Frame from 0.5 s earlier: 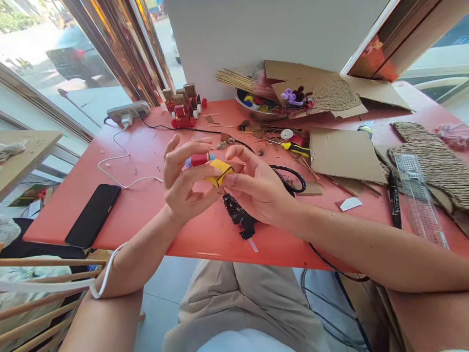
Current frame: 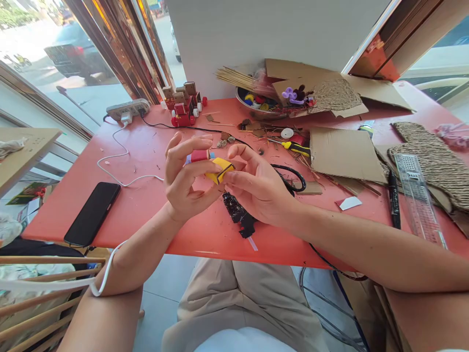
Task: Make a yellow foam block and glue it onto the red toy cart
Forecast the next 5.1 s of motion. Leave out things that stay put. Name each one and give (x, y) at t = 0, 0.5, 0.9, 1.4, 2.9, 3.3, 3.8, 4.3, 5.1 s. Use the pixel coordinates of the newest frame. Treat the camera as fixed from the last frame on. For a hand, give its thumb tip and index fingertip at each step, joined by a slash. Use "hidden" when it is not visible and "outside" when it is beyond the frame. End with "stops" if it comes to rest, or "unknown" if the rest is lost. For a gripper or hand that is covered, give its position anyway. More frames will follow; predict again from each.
left hand: (226, 178)/(212, 169) (228, 177)/(219, 166) (227, 177)/(214, 168) (229, 177)/(210, 167) (234, 182)/(218, 166) (233, 182)/(219, 165) (233, 186)/(222, 169) (230, 182)/(225, 171) (228, 181)/(223, 168)

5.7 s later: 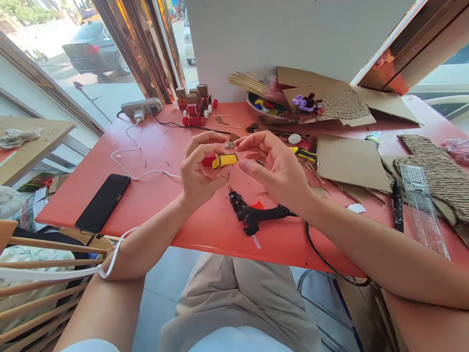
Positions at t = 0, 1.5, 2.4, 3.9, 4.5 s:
yellow foam block: (225, 160) (215, 147) (230, 155) (233, 170) (234, 172)
left hand: (232, 163)/(226, 156) (217, 146)/(218, 143) (234, 158)/(231, 154) (245, 174)/(230, 168) (247, 179)/(239, 170)
right hand: (233, 164)/(241, 149) (266, 127)/(274, 139) (221, 165)/(228, 164) (225, 174)/(231, 153) (231, 179)/(238, 155)

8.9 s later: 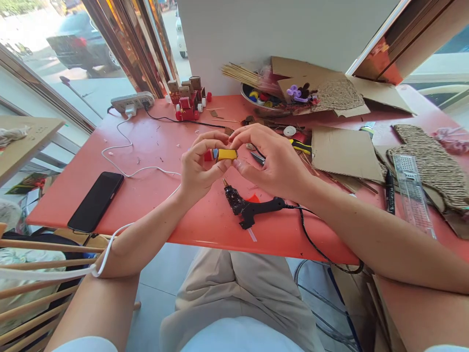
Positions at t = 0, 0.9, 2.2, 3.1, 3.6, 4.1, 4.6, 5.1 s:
yellow foam block: (227, 154) (229, 156) (213, 143) (231, 156) (233, 156) (223, 145) (229, 156) (235, 157)
left hand: (234, 161)/(227, 154) (231, 160)/(229, 152) (203, 129)/(211, 137) (231, 160)/(226, 155) (236, 162)/(226, 159) (220, 144)/(221, 150) (224, 147)/(226, 160) (227, 149)/(232, 156)
right hand: (234, 162)/(229, 157) (235, 163)/(225, 155) (226, 159)/(224, 151) (232, 164)/(233, 159) (234, 164)/(232, 158) (223, 163)/(222, 151) (233, 152)/(218, 152) (236, 160)/(232, 153)

